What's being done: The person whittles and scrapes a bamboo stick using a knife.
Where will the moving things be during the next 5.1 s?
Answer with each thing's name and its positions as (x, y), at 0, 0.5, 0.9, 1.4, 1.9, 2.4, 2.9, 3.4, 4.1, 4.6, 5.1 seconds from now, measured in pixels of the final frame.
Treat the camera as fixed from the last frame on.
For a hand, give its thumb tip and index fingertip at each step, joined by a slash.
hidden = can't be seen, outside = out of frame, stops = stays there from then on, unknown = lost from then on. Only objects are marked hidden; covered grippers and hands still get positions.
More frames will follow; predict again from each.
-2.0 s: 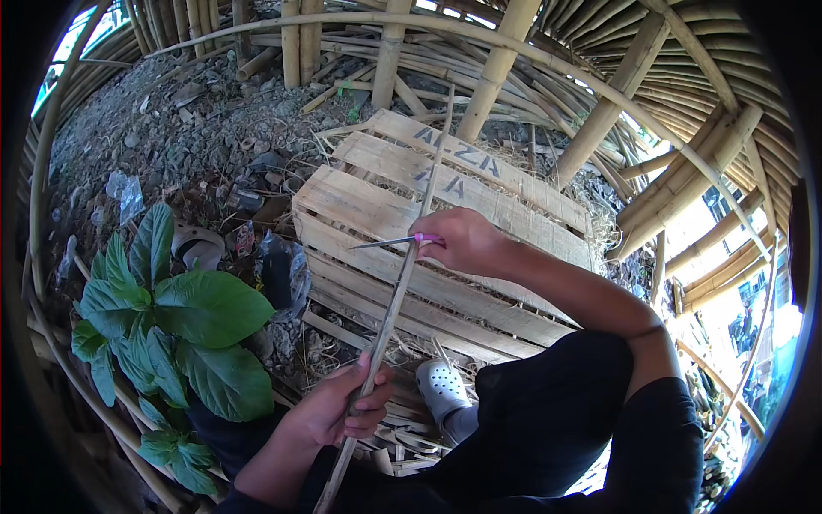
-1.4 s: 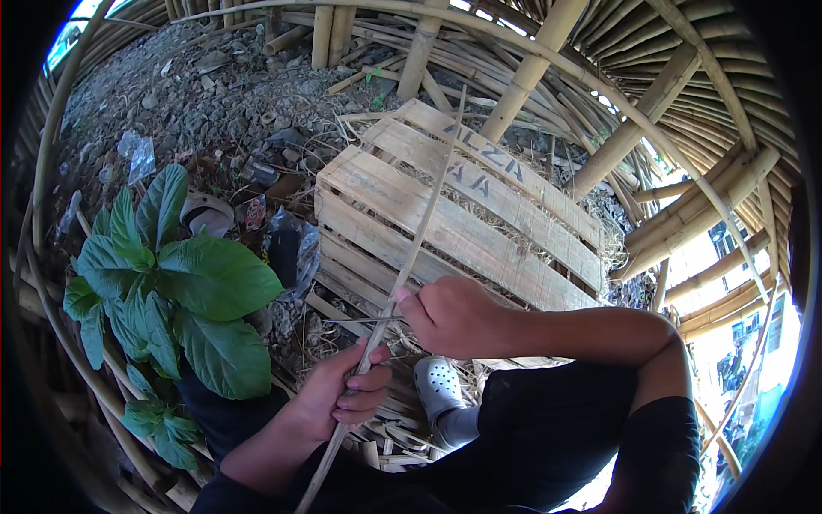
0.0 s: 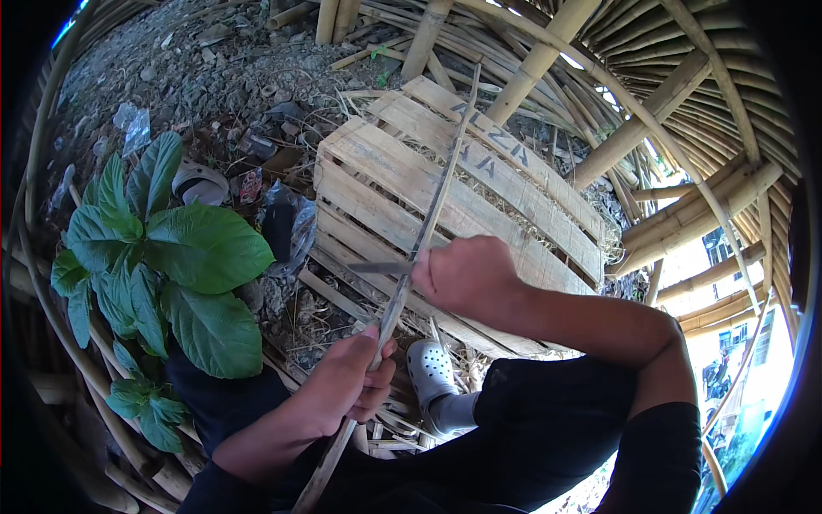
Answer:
thin bamboo stick: (419, 252) (413, 252) (411, 257) (418, 260) (417, 260) (415, 257) (401, 253) (401, 243) (403, 241) (396, 245) (400, 252)
knife with pink handle: (406, 267) (409, 257) (424, 223) (442, 213) (443, 215) (427, 199) (401, 218) (463, 118) (525, 114) (385, 287) (381, 286)
left hand: (375, 331)/(386, 358) (369, 330)/(382, 359) (370, 335)/(378, 368) (370, 337)/(379, 369) (367, 335)/(375, 367) (363, 327)/(372, 362) (360, 317)/(377, 343) (353, 314)/(366, 339) (352, 315)/(365, 340) (349, 321)/(353, 350) (360, 330)/(366, 363)
right hand: (419, 269)/(451, 286) (426, 252)/(456, 270) (439, 213)/(465, 233) (456, 202)/(478, 219) (455, 200)/(477, 213) (424, 206)/(462, 237) (397, 242)/(426, 259) (453, 139)/(470, 168) (524, 113)/(521, 135) (400, 269)/(439, 302) (406, 259)/(438, 276)

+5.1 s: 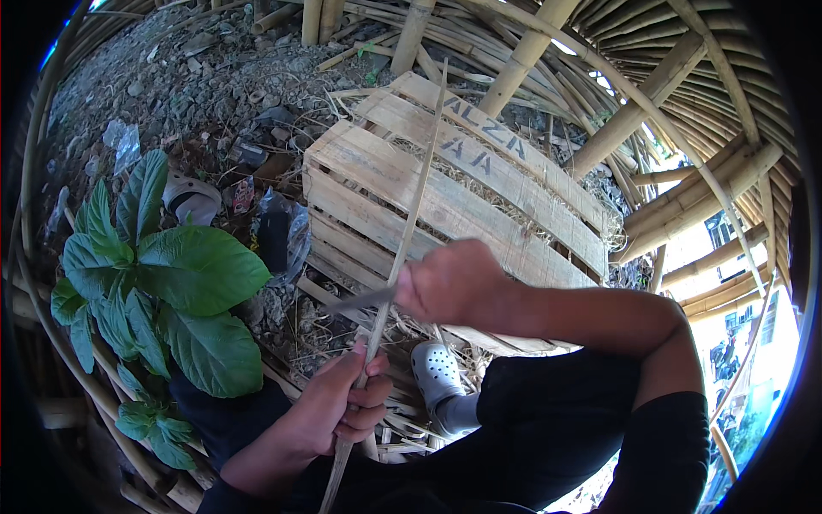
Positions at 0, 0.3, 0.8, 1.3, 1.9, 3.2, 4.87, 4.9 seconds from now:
knife with pink handle: (383, 296) (389, 271) (385, 300) (406, 232) (425, 191) (404, 216) (436, 172) (444, 159)
right hand: (407, 268)/(440, 283) (406, 254)/(440, 270) (408, 286)/(446, 304) (419, 240)/(446, 263) (440, 190)/(464, 212) (407, 227)/(450, 242) (439, 174)/(478, 186) (449, 163)/(484, 177)

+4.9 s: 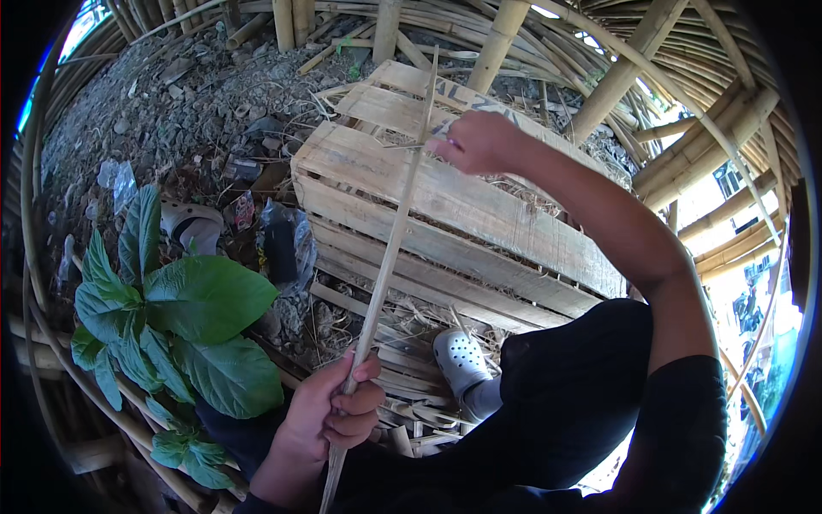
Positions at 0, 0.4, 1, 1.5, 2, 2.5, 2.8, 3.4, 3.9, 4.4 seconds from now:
thin bamboo stick: (388, 267) (388, 264) (393, 261) (395, 261) (397, 262) (399, 262) (399, 256) (403, 260) stops
knife with pink handle: (430, 145) (422, 177) (422, 165) (444, 130) (448, 124) (453, 133) (454, 124) (451, 123) (461, 116) (469, 115)
right hand: (435, 148)/(474, 157) (420, 176)/(461, 177) (429, 169)/(464, 173) (446, 133)/(484, 146) (446, 136)/(478, 144) (459, 133)/(489, 142) (457, 126)/(490, 139) (452, 129)/(481, 138) (457, 130)/(484, 139) (474, 120)/(498, 130)

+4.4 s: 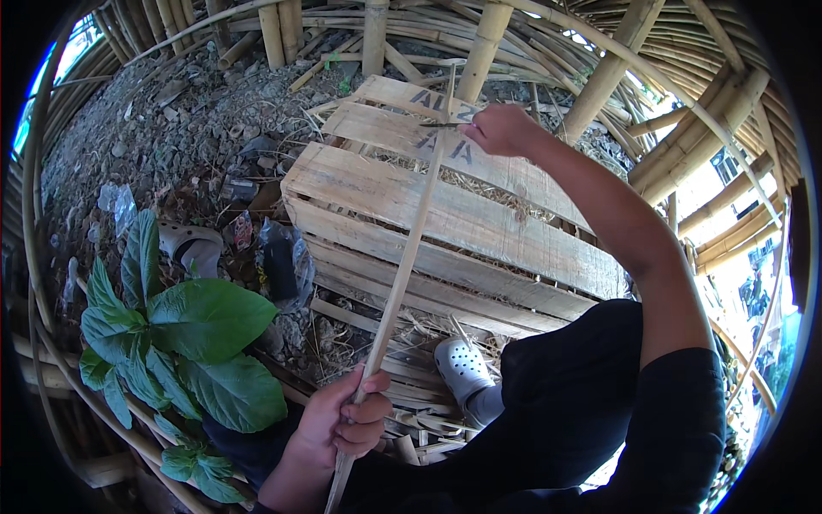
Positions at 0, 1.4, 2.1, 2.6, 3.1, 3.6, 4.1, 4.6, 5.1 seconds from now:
thin bamboo stick: (402, 275) (404, 272) (386, 253) (370, 257) (367, 268) (363, 280) (362, 276) stops
knife with pink handle: (460, 125) (431, 146) (371, 248) (366, 321) (365, 313) (359, 317) (362, 299) (355, 293) (359, 331)
left hand: (359, 366)/(361, 391) (356, 359)/(370, 394) (343, 339)/(387, 375) (346, 338)/(361, 360) unknown
right hand: (465, 129)/(490, 138) (426, 148)/(458, 168) (384, 271)/(419, 274) (383, 314)/(420, 310) (383, 315)/(415, 304) (376, 331)/(407, 311) (376, 314)/(403, 295) (369, 312)/(402, 296) (378, 335)/(402, 310)

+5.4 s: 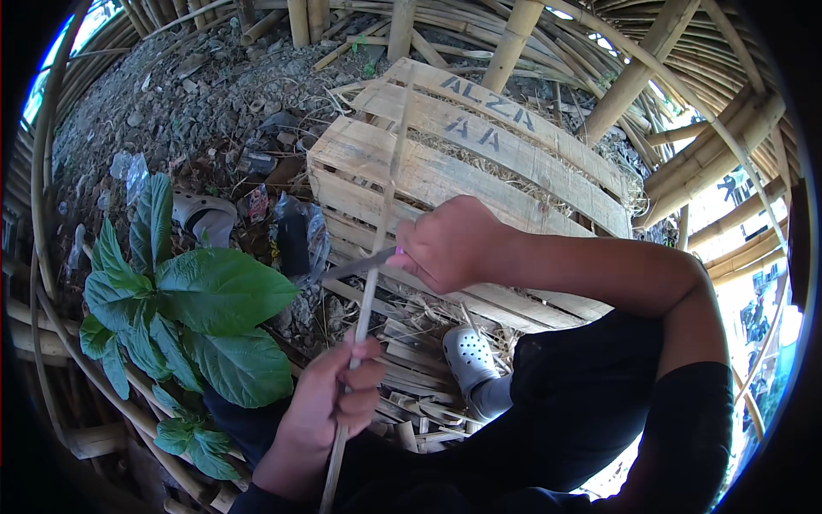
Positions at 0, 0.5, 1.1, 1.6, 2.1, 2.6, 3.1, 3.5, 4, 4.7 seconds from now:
knife with pink handle: (381, 258) (380, 281) (385, 251) (382, 269) (377, 308) (384, 257) (383, 244) (380, 267) (385, 242) (384, 263)
right hand: (392, 280)/(420, 263) (397, 293)/(427, 272) (396, 261)/(427, 246) (397, 265)/(426, 252) (398, 263)/(426, 256) (398, 271)/(425, 263) (396, 253)/(426, 247) (396, 283)/(419, 272) (402, 246)/(416, 248) (401, 273)/(426, 270)

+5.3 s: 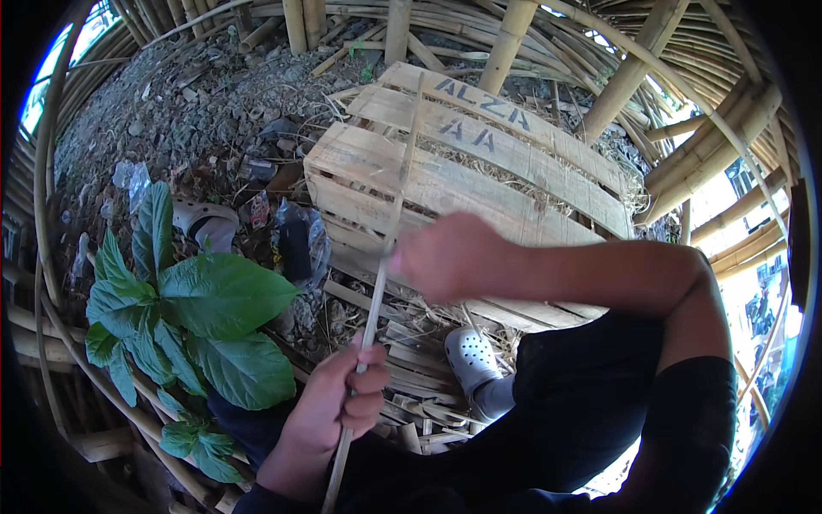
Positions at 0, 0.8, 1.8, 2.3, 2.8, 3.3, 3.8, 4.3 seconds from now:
thin bamboo stick: (384, 260) (394, 272) (397, 271) (391, 262) stops
knife with pink handle: (385, 260) (398, 280) (399, 266) (424, 182) (406, 221) (409, 185) (423, 156) (411, 197)
left hand: (361, 344)/(363, 363) (362, 360)/(364, 380) (366, 354)/(372, 380) (363, 349)/(367, 373) (362, 351)/(364, 374) (357, 348)/(362, 377) (358, 357)/(359, 381) (356, 348)/(361, 374)
right hand: (401, 267)/(428, 261) (415, 255)/(442, 242) (434, 233)/(448, 227) (438, 203)/(455, 193) (429, 216)/(451, 205) (427, 190)/(446, 183) (432, 160)/(452, 154) (435, 188)/(449, 179)

